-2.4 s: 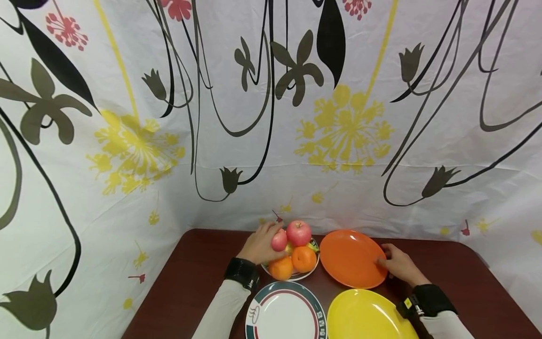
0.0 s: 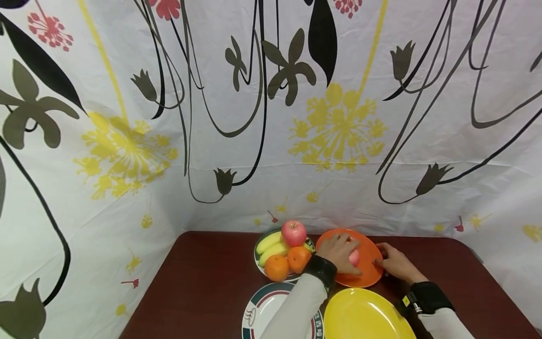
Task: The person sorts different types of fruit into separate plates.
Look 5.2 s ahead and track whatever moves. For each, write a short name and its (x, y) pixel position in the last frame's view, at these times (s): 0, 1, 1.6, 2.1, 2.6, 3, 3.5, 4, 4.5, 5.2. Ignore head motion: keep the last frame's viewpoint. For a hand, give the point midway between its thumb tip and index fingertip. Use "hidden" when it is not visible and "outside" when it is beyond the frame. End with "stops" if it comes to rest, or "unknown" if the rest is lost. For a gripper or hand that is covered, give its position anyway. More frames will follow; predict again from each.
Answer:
red apple: (350, 256) (338, 255) stops
red apple: (294, 233) (295, 232) (294, 228) (352, 222) (377, 252) (366, 260) (360, 260) stops
left hand: (367, 257) (306, 233) (305, 229) (365, 226) (392, 258) (378, 264) (384, 253) (339, 245) (298, 266) (290, 272)
right hand: (379, 255) (379, 256) (379, 255) (379, 254) (382, 258) (383, 255) (382, 255) (393, 270) (392, 301) (390, 304)

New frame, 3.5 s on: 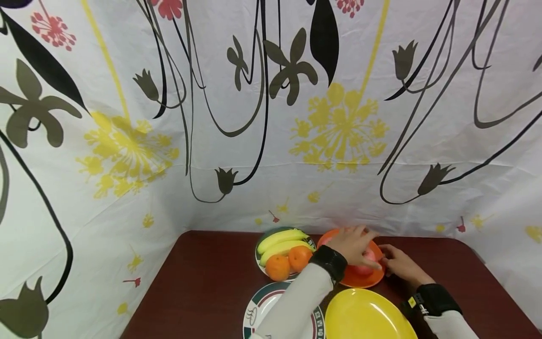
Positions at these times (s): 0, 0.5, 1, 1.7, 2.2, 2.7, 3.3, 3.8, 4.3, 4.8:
orange: (278, 266) (278, 266) (281, 268) (280, 269) (282, 260) (359, 299) (380, 338) (378, 338) (370, 338) (370, 338)
left hand: (385, 254) (340, 245) (299, 266) (291, 272) (297, 262) (376, 308) outside outside (348, 265) (311, 265)
right hand: (383, 255) (394, 271) (394, 301) (391, 305) unknown

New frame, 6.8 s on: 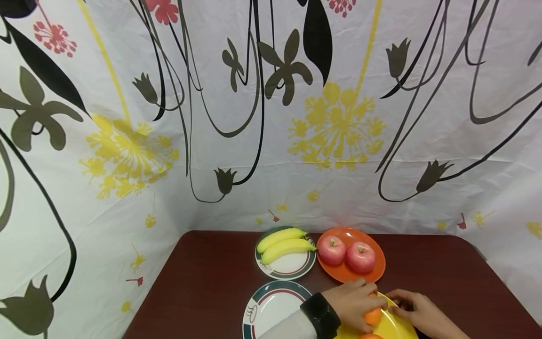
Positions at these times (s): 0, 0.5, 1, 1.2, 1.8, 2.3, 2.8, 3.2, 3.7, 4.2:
yellow banana: (286, 247) (286, 247) (286, 247) (286, 247) (277, 250) (278, 252) (277, 253) (269, 255) (271, 324) (276, 330)
left hand: (387, 323) (382, 313) (282, 269) (265, 283) (262, 299) (265, 303) stops
right hand: (392, 306) (393, 305) (344, 249) (308, 238) (282, 251) (282, 254) (280, 258) (272, 262) (269, 332) outside

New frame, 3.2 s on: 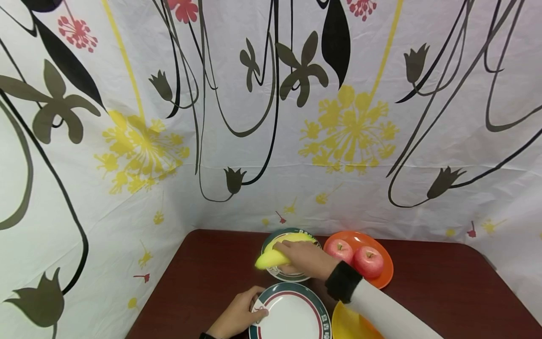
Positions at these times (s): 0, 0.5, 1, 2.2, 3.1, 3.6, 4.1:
yellow banana: (279, 256) (280, 325) (284, 331) (297, 322) stops
yellow banana: (287, 237) (287, 237) (287, 237) (287, 237) (283, 244) (281, 241) (273, 288)
right hand: (280, 264) (278, 333) outside (278, 240) (289, 247) (286, 245) (272, 294)

